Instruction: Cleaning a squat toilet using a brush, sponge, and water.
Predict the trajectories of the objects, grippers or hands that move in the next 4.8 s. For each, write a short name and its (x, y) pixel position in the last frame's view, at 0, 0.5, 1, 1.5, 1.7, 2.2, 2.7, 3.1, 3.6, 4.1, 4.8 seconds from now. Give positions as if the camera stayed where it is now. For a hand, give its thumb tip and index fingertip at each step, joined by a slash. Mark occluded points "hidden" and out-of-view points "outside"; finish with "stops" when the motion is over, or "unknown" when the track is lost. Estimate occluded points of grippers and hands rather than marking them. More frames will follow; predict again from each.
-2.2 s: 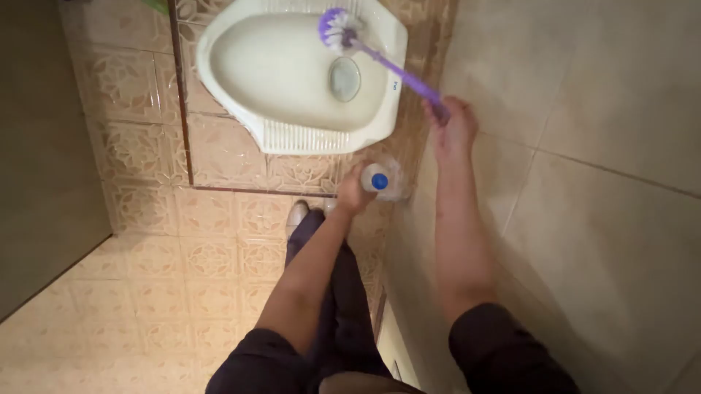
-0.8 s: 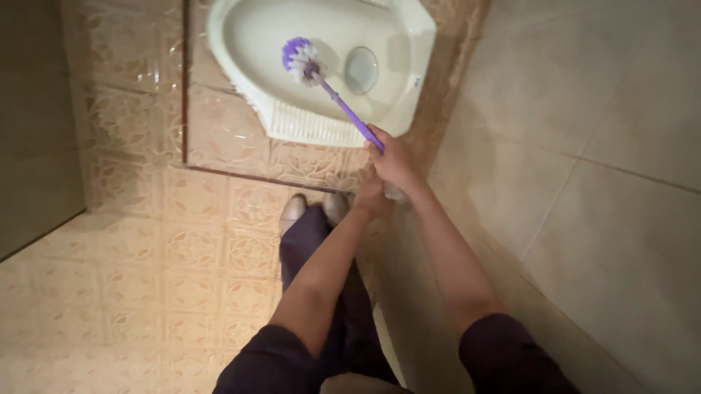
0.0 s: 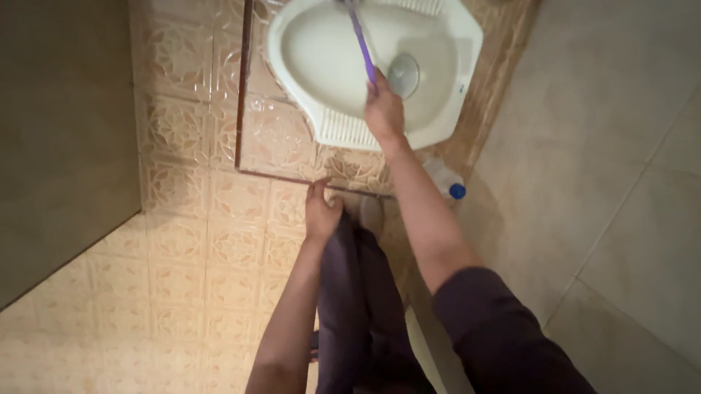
purple toilet brush: (358, 31) (374, 38) (373, 33) (377, 40) (375, 108) (379, 60) (457, 61) (427, 61) (418, 29) outside (476, 41)
left hand: (338, 198)/(328, 180) (339, 200)/(330, 180) (343, 202)/(332, 180) (351, 202)/(340, 181) (350, 201)/(339, 179) (340, 198)/(328, 175) (340, 193)/(328, 173) (340, 193)/(328, 171) (334, 191)/(321, 169) (343, 188)/(330, 164) (346, 188)/(334, 165)
right hand: (376, 84)/(380, 64) (384, 90)/(389, 75) (390, 78)/(391, 63) (389, 87)/(393, 72) (398, 138)/(397, 127) (390, 99)/(389, 88) (446, 101)/(445, 90) (442, 103)/(440, 89) (462, 45)/(458, 41) (508, 22)/(509, 14) (515, 57)/(518, 51)

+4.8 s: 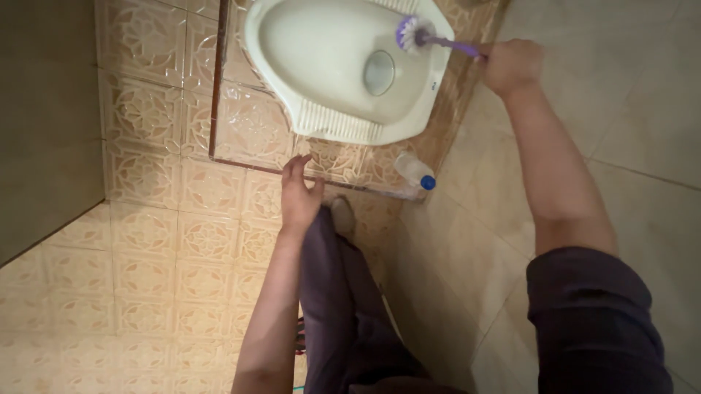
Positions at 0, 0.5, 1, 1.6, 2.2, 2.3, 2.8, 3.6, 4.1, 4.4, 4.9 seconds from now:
purple toilet brush: (444, 43) (426, 96) (456, 114) (449, 79) (428, 134) (404, 132) (396, 142) (369, 137) (312, 108) (311, 112) (303, 108)
left hand: (320, 179)/(308, 156) (321, 177)/(309, 153) (324, 184)/(314, 160) (330, 183)/(320, 159) (318, 188)/(306, 167) (317, 188)/(304, 167) (313, 191)/(300, 170) (298, 194)/(283, 173) (290, 195)/(275, 176) stops
right hand: (478, 59)/(482, 54) (452, 110)/(468, 108) (469, 148)/(473, 139) (466, 114)/(469, 111) (463, 151)/(463, 141) (439, 151)/(442, 141) (430, 159)/(434, 152) (406, 163)/(409, 157) (345, 137)/(345, 127) (344, 145)/(346, 133) (335, 147)/(336, 133)

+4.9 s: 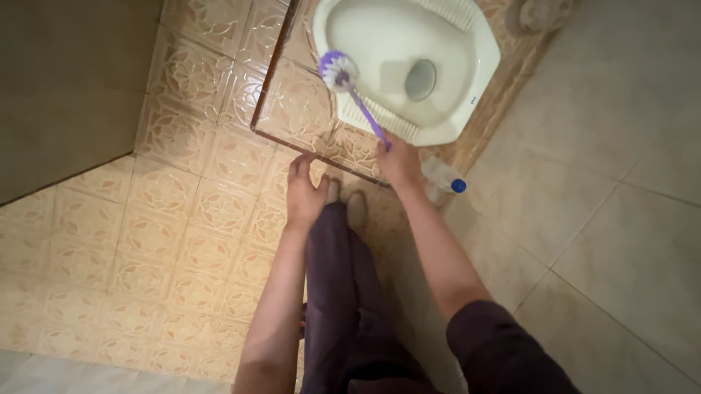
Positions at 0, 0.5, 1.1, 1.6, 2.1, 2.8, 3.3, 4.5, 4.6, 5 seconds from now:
purple toilet brush: (356, 98) (356, 32) (362, 57) (390, 93) (380, 69) (412, 59) (476, 71) (374, 94) (393, 89) (415, 98)
left hand: (325, 177)/(315, 154) (323, 178)/(312, 155) (325, 172)/(314, 150) (325, 164)/(313, 141) (326, 168)/(317, 145) (335, 162)/(327, 138) (339, 161)/(332, 138) (359, 176)/(353, 155) (355, 177)/(350, 155) (351, 175)/(346, 153)
right hand: (379, 140)/(381, 127) (370, 68)/(373, 65) (366, 91)/(366, 88) (405, 126)/(402, 119) (380, 115)/(384, 103) (438, 91)/(433, 82) (487, 79)/(485, 77) (380, 136)/(378, 129) (396, 126)/(393, 127) (414, 125)/(409, 127)

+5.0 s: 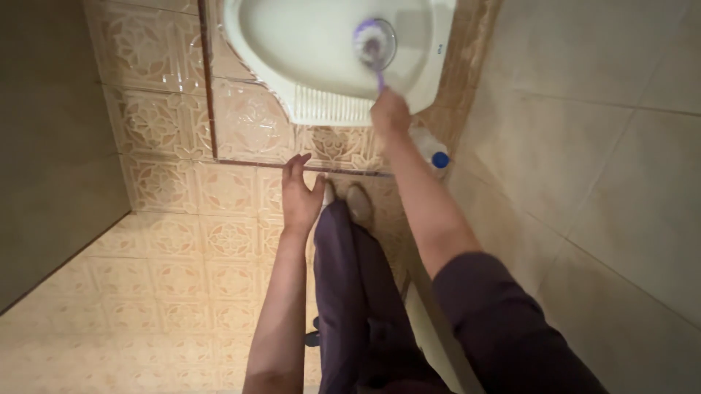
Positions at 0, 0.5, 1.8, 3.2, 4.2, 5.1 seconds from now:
purple toilet brush: (377, 65) (372, 52) (334, 41) (428, 32) (398, 24) (361, 75)
left hand: (321, 176)/(308, 155) (317, 177)/(305, 156) (313, 182)/(300, 161) (317, 184)/(302, 166) (307, 190)/(293, 170) (307, 189)/(293, 170)
right hand: (384, 95)/(381, 98) (374, 88)/(371, 91) (366, 75)/(361, 65) (456, 59)/(458, 61) (413, 39)/(413, 44) (366, 121)/(367, 111)

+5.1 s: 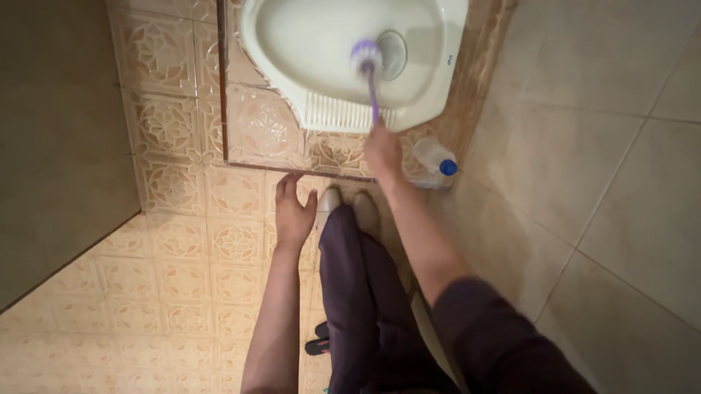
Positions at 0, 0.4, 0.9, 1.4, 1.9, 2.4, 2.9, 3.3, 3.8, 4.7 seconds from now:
purple toilet brush: (370, 83) (330, 82) (310, 56) (315, 68) (338, 90) (432, 32) (434, 82) (410, 79) (406, 91) (367, 92)
right hand: (375, 129)/(375, 118) (345, 131)/(347, 116) (334, 104)/(332, 89) (337, 110)/(334, 100) (355, 132)/(353, 118) (457, 51)/(459, 53) (458, 90)/(462, 90) (430, 100)/(431, 102) (425, 120)/(427, 115) (389, 126)/(385, 114)

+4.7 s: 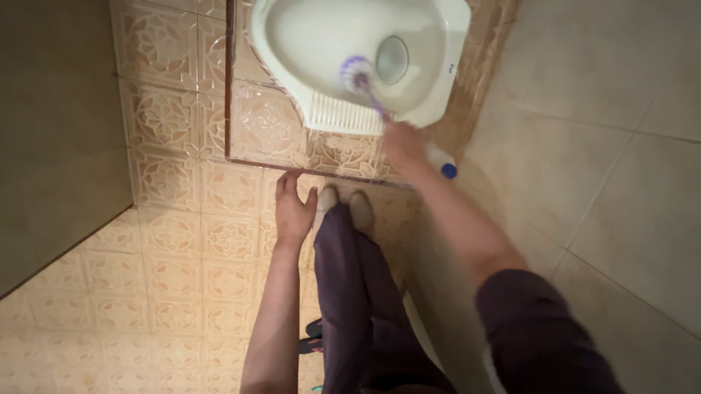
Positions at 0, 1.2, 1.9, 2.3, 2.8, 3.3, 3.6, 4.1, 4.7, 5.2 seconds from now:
purple toilet brush: (369, 94) (405, 62) (400, 42) (375, 71) (401, 59) (409, 65) (399, 65) (403, 70) stops
left hand: (314, 189)/(301, 170) (302, 183)/(290, 164) (325, 183)/(312, 163) (330, 182)/(318, 161) (336, 179)/(323, 158) (330, 177)/(317, 157) (320, 176)/(306, 157) (321, 173)/(307, 153) (319, 169)/(305, 150) (323, 161)/(310, 140)
right hand: (389, 129)/(385, 116) (414, 78)/(415, 84) (407, 71)/(401, 72) (379, 105)/(376, 101) (411, 90)/(410, 92) (424, 87)/(423, 90) (417, 78)/(419, 80) (420, 88)/(420, 82) (415, 91)/(416, 88) (414, 86)/(419, 83)

